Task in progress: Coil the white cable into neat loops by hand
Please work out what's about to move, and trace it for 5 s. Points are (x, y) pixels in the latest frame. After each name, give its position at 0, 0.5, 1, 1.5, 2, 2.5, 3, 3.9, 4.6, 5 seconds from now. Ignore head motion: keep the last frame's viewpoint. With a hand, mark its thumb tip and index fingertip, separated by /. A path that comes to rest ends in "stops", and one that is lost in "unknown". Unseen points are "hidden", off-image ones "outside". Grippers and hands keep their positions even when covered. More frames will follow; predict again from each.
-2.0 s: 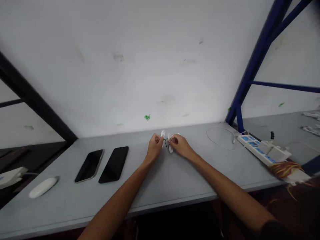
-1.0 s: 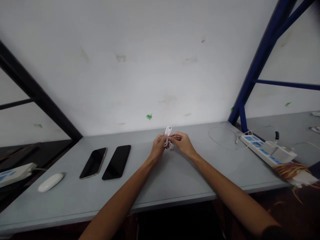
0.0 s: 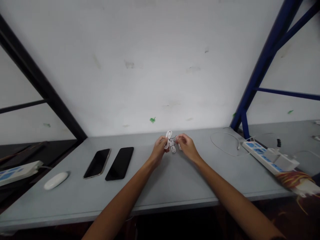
white charging cable: (168, 139) (169, 140) (171, 143) (171, 142) (170, 139) (171, 140) (164, 137) (158, 136) (161, 138) (167, 138)
black twist tie: (173, 138) (171, 140) (173, 141) (165, 139) (158, 136) (161, 134) (172, 138) hidden hidden (154, 142)
left hand: (170, 138)/(168, 142) (171, 139)/(170, 143) (173, 141)/(172, 145) (174, 144)/(169, 147) (168, 136)/(168, 143) (170, 136)/(171, 141) (170, 138)/(167, 141) (162, 134)/(161, 134) (163, 135)/(163, 135) (167, 135)/(171, 135)
right hand: (176, 137)/(174, 139) (173, 142)/(172, 140) (175, 139)/(174, 141) (176, 141)/(173, 140) (172, 142)/(173, 147) (174, 140)/(174, 144) (177, 139)/(176, 142) (168, 147)/(170, 144) (169, 144)/(169, 144) (171, 138)/(171, 142)

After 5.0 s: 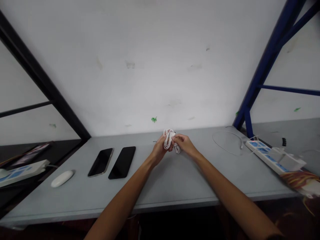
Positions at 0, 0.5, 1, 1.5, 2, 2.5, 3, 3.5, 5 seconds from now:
white charging cable: (169, 138) (173, 140) (173, 137) (173, 138) (172, 138) (173, 136) (171, 137) (169, 137) (165, 147)
left hand: (168, 135)/(173, 135) (171, 137)/(176, 136) (172, 140)/(171, 133) (171, 139)/(166, 136) (171, 138)/(163, 135) (170, 138)/(168, 133) (169, 138)/(167, 132) (169, 137)/(168, 134) (167, 148)/(160, 145)
right hand: (173, 137)/(173, 142) (178, 136)/(178, 137) (178, 136)/(179, 138) (181, 135)/(184, 135) (179, 135)/(180, 137) (182, 133)/(183, 136) (180, 135)/(181, 136) (175, 138)/(176, 139) (176, 150)/(178, 148)

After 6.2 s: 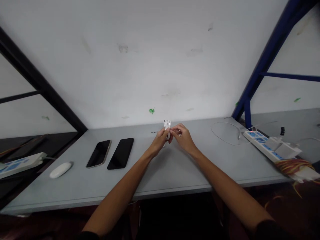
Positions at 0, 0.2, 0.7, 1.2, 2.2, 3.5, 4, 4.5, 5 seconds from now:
white charging cable: (167, 129) (168, 130) (168, 131) (167, 129) (168, 129) (169, 130) (168, 129) (160, 129) (162, 129)
left hand: (170, 128)/(172, 135) (168, 128)/(171, 136) (169, 128)/(168, 139) (168, 128)/(170, 134) (168, 127)/(170, 135) (173, 133)/(173, 135) (172, 133)/(172, 132) (165, 129)/(163, 126) (164, 126)/(166, 125)

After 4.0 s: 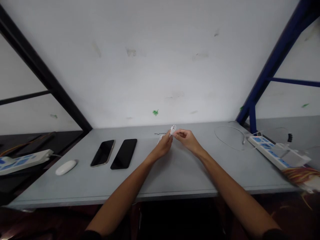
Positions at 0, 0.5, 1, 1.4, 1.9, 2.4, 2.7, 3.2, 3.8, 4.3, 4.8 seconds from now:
white charging cable: (173, 131) (164, 130) (166, 131) (170, 130) (171, 130) (170, 128) (170, 128) (171, 129) (172, 132) (176, 130) (177, 129)
black twist tie: (174, 134) (172, 126) (175, 137) hidden hidden hidden hidden hidden hidden hidden hidden
left hand: (176, 135)/(176, 135) (169, 130)/(167, 127) (168, 128)/(171, 127) (171, 129)/(175, 131) (175, 132)/(178, 130) (174, 132)/(176, 131) (174, 132)/(175, 130) (175, 133)/(176, 131) (175, 134)/(175, 130) (176, 135)/(174, 126) (176, 134)/(177, 128)
right hand: (174, 135)/(173, 137) (178, 129)/(178, 131) (178, 136)/(177, 136) (175, 130)/(175, 130) (176, 130)/(178, 130) (174, 134)/(174, 133) (175, 132)/(175, 133) (174, 133)/(175, 134) (176, 133)/(176, 133) (177, 130)/(178, 131) (179, 128)/(177, 129)

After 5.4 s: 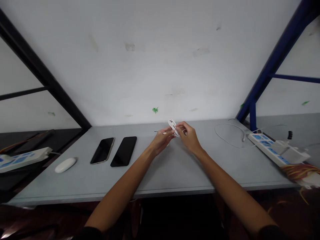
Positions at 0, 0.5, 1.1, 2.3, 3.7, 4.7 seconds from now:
left hand: (176, 130)/(180, 127) (177, 133)/(178, 126) (172, 128)/(172, 129) (174, 131)/(166, 120) (174, 132)/(174, 127) (165, 124)/(167, 120)
right hand: (177, 127)/(176, 128) (178, 129)/(178, 129) (173, 130)/(171, 130) (175, 128)/(171, 131) (175, 128)/(173, 132) (181, 124)/(177, 121)

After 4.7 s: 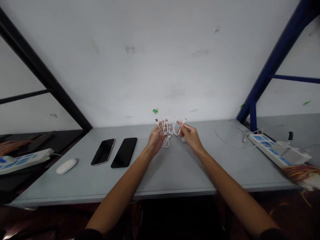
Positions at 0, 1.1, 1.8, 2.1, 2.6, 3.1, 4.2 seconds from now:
white charging cable: (169, 127) (173, 130) (177, 133) (175, 144) (174, 143) (175, 144) (173, 135)
black twist tie: hidden hidden hidden (173, 135) (173, 134) (176, 135) (176, 126)
left hand: (165, 125)/(167, 121) (175, 130)/(178, 132) (179, 138)/(179, 141) (171, 140)/(171, 139) (169, 142)/(168, 140) (176, 142)/(173, 142) (174, 128)/(175, 132)
right hand: (180, 125)/(177, 122) (174, 129)/(176, 127) (172, 133)/(177, 137) (171, 138)/(177, 143) (175, 137)/(174, 132) (179, 134)/(179, 137) (177, 129)/(176, 133)

